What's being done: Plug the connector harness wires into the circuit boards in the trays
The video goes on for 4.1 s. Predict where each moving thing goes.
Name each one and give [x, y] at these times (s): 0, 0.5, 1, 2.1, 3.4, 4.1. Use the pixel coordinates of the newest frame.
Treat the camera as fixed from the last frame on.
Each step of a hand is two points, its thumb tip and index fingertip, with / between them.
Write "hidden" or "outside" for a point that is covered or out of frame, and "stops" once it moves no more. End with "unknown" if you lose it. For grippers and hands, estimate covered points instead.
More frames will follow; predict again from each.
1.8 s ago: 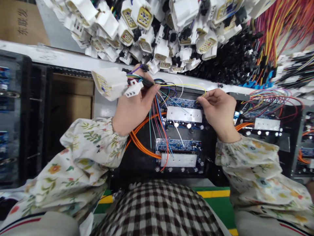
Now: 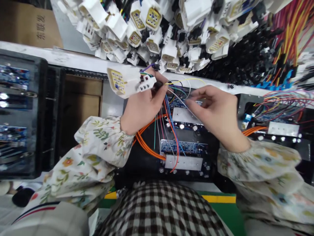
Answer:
wire harness with white connectors: [143, 81] [148, 81] [149, 78] [143, 73] stops
right hand: [189, 103]/[190, 101] [179, 101]/[181, 105] [179, 102]/[187, 105] [198, 100]/[199, 102] [217, 102]/[218, 103] [200, 116]/[204, 113]

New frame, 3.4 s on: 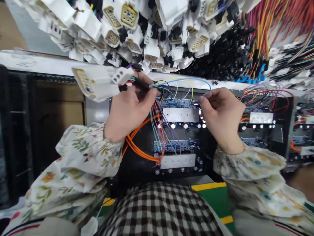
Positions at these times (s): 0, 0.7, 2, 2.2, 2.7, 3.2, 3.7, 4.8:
wire harness with white connectors: [126, 78] [127, 79] [128, 77] [128, 78] [130, 79] [129, 79] [130, 77] [134, 79]
right hand: [204, 100]/[204, 100] [189, 115]/[192, 112] [202, 99]/[203, 100] [205, 98]/[205, 98] [199, 101]/[199, 101] [196, 106]/[196, 106] [199, 102]/[200, 103] [196, 99]/[199, 100]

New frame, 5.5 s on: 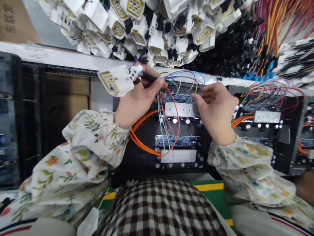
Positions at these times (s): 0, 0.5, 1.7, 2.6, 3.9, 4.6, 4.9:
wire harness with white connectors: [135, 74] [141, 78] [138, 81] hidden [144, 91] stops
right hand: [191, 98]/[196, 99] [224, 108]/[227, 109] [208, 100]/[208, 102] [190, 103]/[195, 103] [170, 96]/[173, 98] [169, 95]/[169, 96] [172, 106]/[178, 107]

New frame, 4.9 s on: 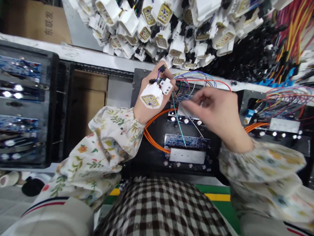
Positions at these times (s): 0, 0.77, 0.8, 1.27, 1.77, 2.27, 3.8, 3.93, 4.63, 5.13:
wire harness with white connectors: [163, 88] [165, 89] [165, 89] [160, 91] [166, 92] [173, 89] [161, 100] [207, 79] stops
wire harness with black connectors: hidden hidden hidden hidden hidden hidden hidden [272, 151] [195, 88] [189, 73]
left hand: [178, 78]/[171, 80] [183, 79]/[174, 81] [183, 78]/[174, 81] [181, 79]/[174, 80] [180, 78]/[173, 80] [171, 85]/[172, 81] [201, 110]/[197, 98] outside [215, 92]/[209, 92] [216, 90]/[208, 89]
right hand: [185, 104]/[191, 106] [199, 97]/[200, 97] [199, 97]/[199, 97] [198, 96]/[199, 97] [208, 95]/[206, 95] [201, 94]/[200, 93] unknown

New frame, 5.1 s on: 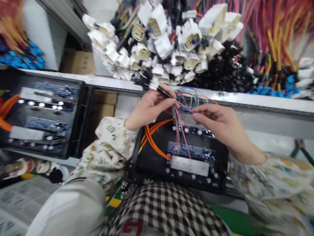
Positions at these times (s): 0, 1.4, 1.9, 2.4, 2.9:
left hand: [180, 102]/[176, 101] [175, 94]/[173, 100] [176, 93]/[171, 97] [180, 94]/[171, 95] [179, 95]/[173, 96]
right hand: [190, 116]/[188, 115] [189, 108]/[191, 108] [216, 115]/[218, 115] [205, 116]/[211, 116] [219, 111]/[220, 111]

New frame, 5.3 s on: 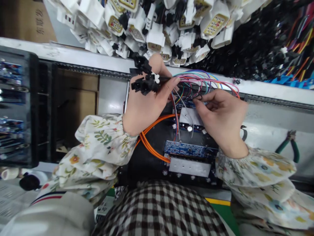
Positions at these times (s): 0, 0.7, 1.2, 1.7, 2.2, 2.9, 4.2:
wire harness with black connectors: [163, 81] [162, 79] [157, 78] [160, 80] [160, 81] [161, 80] [168, 91]
left hand: [179, 81]/[168, 81] [176, 81]/[175, 87] [176, 76]/[172, 84] [179, 77]/[175, 82] [180, 77]/[174, 82] [178, 78]/[174, 89] [180, 86]/[177, 91]
right hand: [197, 101]/[198, 103] [188, 103]/[188, 101] [216, 103]/[220, 103] [202, 103]/[202, 104] [203, 102]/[205, 105] [195, 107]/[199, 104] [203, 106]/[203, 105]

